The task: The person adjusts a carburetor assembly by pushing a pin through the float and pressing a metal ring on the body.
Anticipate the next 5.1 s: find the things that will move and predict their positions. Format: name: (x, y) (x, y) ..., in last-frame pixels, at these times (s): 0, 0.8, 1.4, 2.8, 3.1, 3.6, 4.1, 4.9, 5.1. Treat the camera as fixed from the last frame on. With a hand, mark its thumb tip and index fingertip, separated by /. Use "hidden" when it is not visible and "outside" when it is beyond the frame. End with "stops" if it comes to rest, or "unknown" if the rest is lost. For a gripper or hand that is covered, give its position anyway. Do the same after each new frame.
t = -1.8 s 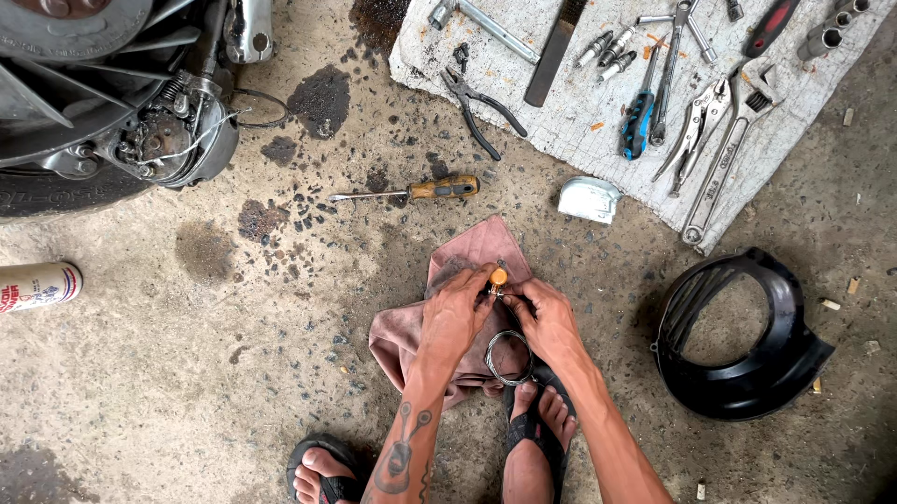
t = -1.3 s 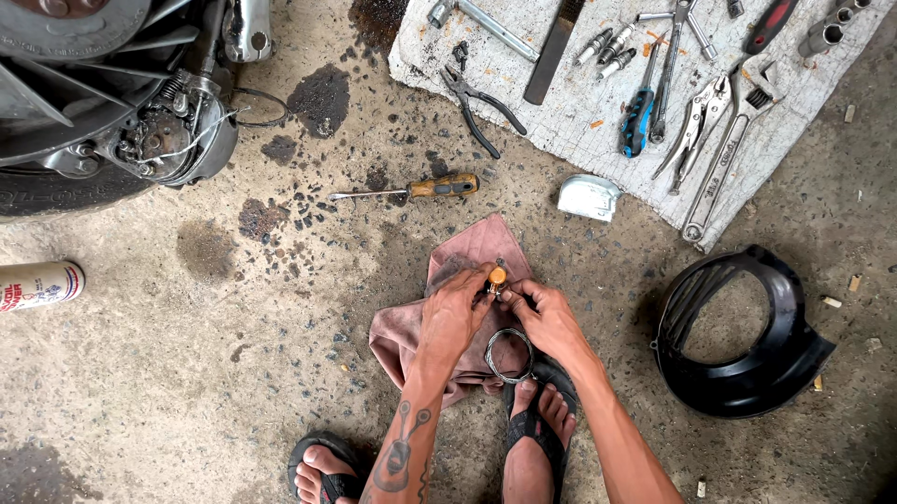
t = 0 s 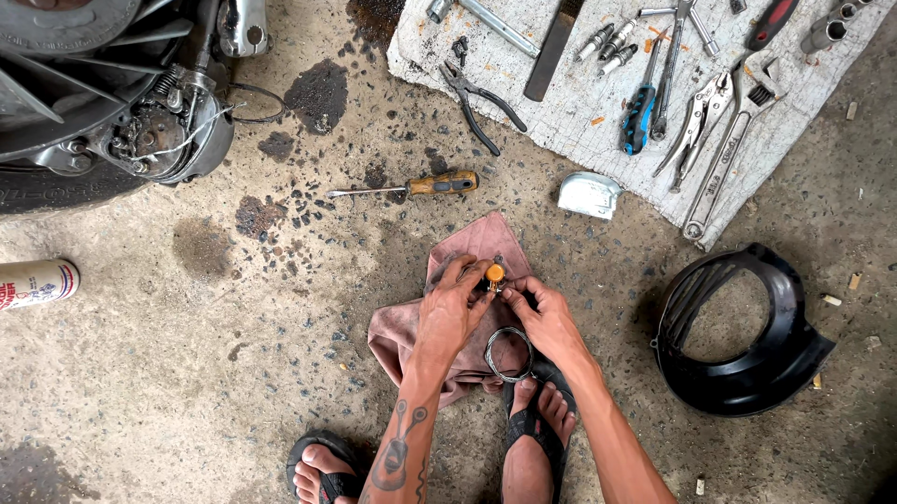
carburetor assembly with orange float and coiled cable: (495, 279) (497, 279) (501, 280) (499, 262) (519, 243) (557, 315) (570, 326) (582, 323) (586, 325)
left hand: (489, 295)/(492, 262) (489, 295)/(495, 263) (497, 299)/(502, 263) (488, 279)/(489, 255) (501, 260)/(506, 224) (517, 334)/(490, 233) (538, 349)/(546, 281) (554, 356)/(547, 285) (551, 356)/(549, 285)
right hand: (507, 291)/(504, 296) (507, 288)/(503, 297) (509, 293)/(507, 296) (537, 269)/(526, 275) (584, 286)/(570, 288) (631, 431)/(596, 402) (654, 408)/(622, 382) (658, 412)/(627, 394) (649, 422)/(625, 407)

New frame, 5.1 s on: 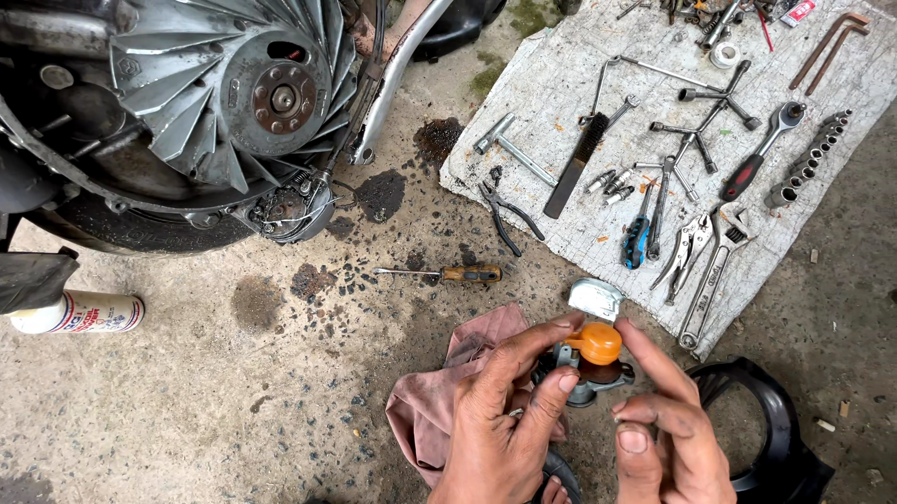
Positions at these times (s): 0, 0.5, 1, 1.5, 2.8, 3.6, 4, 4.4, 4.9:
carburetor assembly with orange float and coiled cable: (591, 356) (594, 358) (603, 359) (589, 348) (575, 332) (533, 331) (524, 337) (521, 334) (517, 329)
small metal float pin: hidden hidden hidden (590, 373) (568, 352) (521, 344) hidden hidden hidden
left hand: (568, 373)/(568, 328) (576, 382)/(570, 338) (579, 379)/(580, 341) (574, 371)/(571, 337) (562, 360)/(564, 334) (518, 354)/(516, 333) (508, 345)/(510, 327) (503, 338)/(505, 319) (499, 336)/(500, 316)
right hand: (633, 421)/(618, 420) (627, 431)/(609, 425) (648, 433)/(627, 421) (604, 374)/(607, 375) (581, 360)/(584, 362) (530, 358)/(540, 345) (526, 346)/(531, 307) (522, 341)/(527, 309) (516, 346)/(532, 308)

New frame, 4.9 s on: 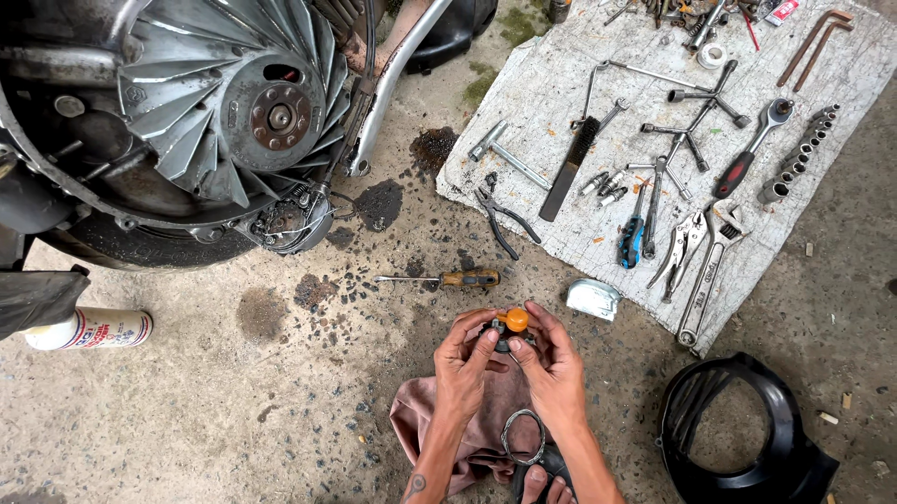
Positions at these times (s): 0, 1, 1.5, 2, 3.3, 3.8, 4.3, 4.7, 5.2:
left hand: (495, 334)/(496, 315) (505, 346)/(501, 311) (503, 342)/(502, 318) (500, 345)/(500, 320) (499, 341)/(498, 317) (502, 343)/(505, 323) (509, 343)/(511, 332) (509, 348)/(512, 334) (505, 350)/(511, 336)
right hand: (513, 344)/(527, 307) (518, 350)/(529, 311) (517, 350)/(528, 312) (519, 338)/(521, 315) (519, 336)/(519, 314) (527, 342)/(513, 323) (532, 340)/(522, 321) (538, 366)/(549, 345) (516, 359)/(523, 354)

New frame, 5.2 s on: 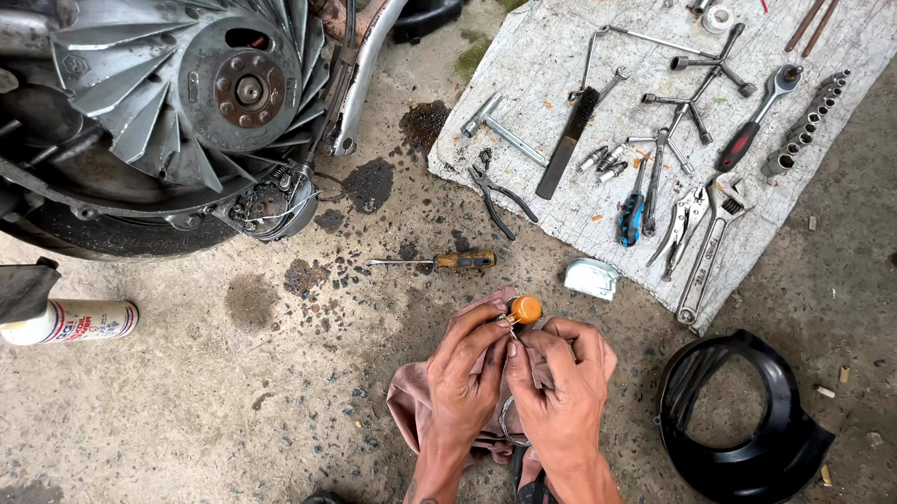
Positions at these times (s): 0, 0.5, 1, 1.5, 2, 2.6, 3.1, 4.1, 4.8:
carburetor assembly with orange float and coiled cable: (521, 315) (520, 317) (527, 323) (532, 324) (533, 323) (524, 316) (528, 314) (530, 324) (552, 345)
small metal float pin: (513, 335) (508, 340) (547, 325) (543, 336) (547, 333) (531, 337) (519, 335) hidden hidden
left hand: (502, 339)/(508, 324) (499, 342)/(502, 327) (508, 341)/(501, 326) (516, 342)/(509, 327) (517, 342)/(512, 328) (509, 339)/(502, 323) (509, 340)/(509, 325) (512, 357)/(503, 340) (533, 376)/(527, 359)
right hand: (514, 347)/(521, 341) (511, 355)/(518, 349) (553, 332)/(548, 334) (550, 341)/(544, 335) (551, 339)/(544, 333) (539, 351)/(543, 339) (529, 349)/(525, 340) (537, 368)/(559, 331) (548, 392)/(551, 318)

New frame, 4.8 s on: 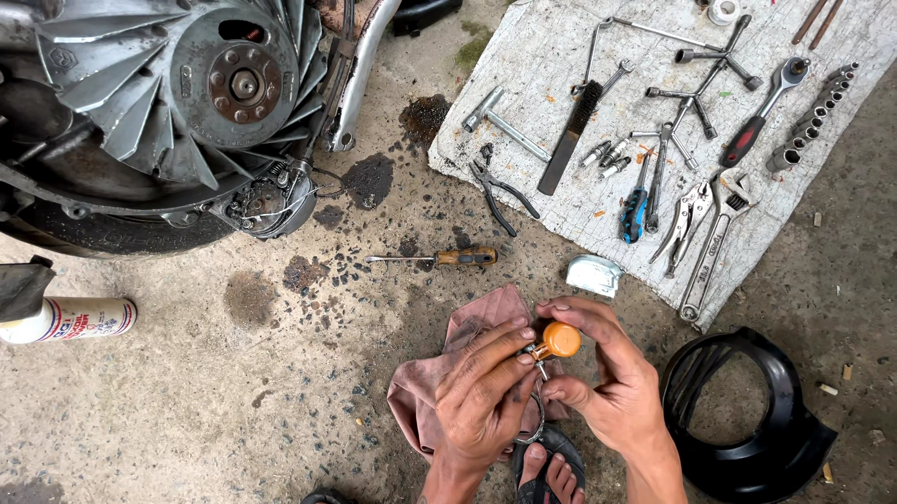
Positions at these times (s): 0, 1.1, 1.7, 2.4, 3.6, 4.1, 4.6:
right hand: (551, 391)/(554, 315) (551, 391)/(546, 333) (563, 372)/(576, 337) (566, 370)/(573, 334) (568, 369)/(573, 334) (572, 371)/(565, 345) (574, 373)/(567, 337)

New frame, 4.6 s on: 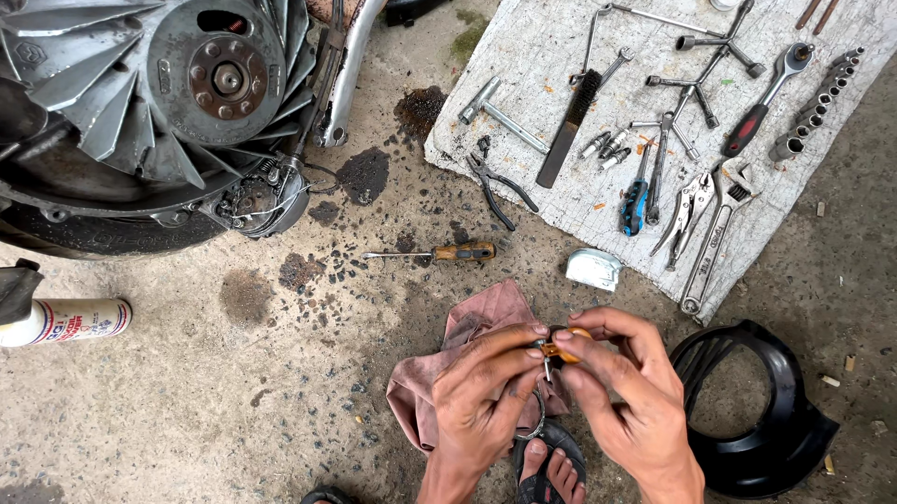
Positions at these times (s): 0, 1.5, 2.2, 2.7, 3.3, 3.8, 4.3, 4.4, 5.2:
carburetor assembly with orange float and coiled cable: (559, 347) (556, 343) (563, 348) (560, 338) (556, 339) (547, 322) (538, 320) (539, 325) (561, 328)
left hand: (545, 374)/(543, 357) (536, 360)/(534, 340) (537, 366)/(538, 344) (535, 357)/(521, 312) (537, 354)/(532, 326) (540, 352)/(528, 323) (527, 352)/(520, 332) (528, 358)/(519, 340) (540, 350)/(534, 313)
right hand: (573, 374)/(565, 338) (548, 366)/(549, 320) (554, 369)/(557, 325) (565, 356)/(567, 311) (556, 360)/(557, 313) (559, 347)/(565, 297) (551, 359)/(554, 346) (553, 358)/(552, 349) (557, 351)/(556, 302)

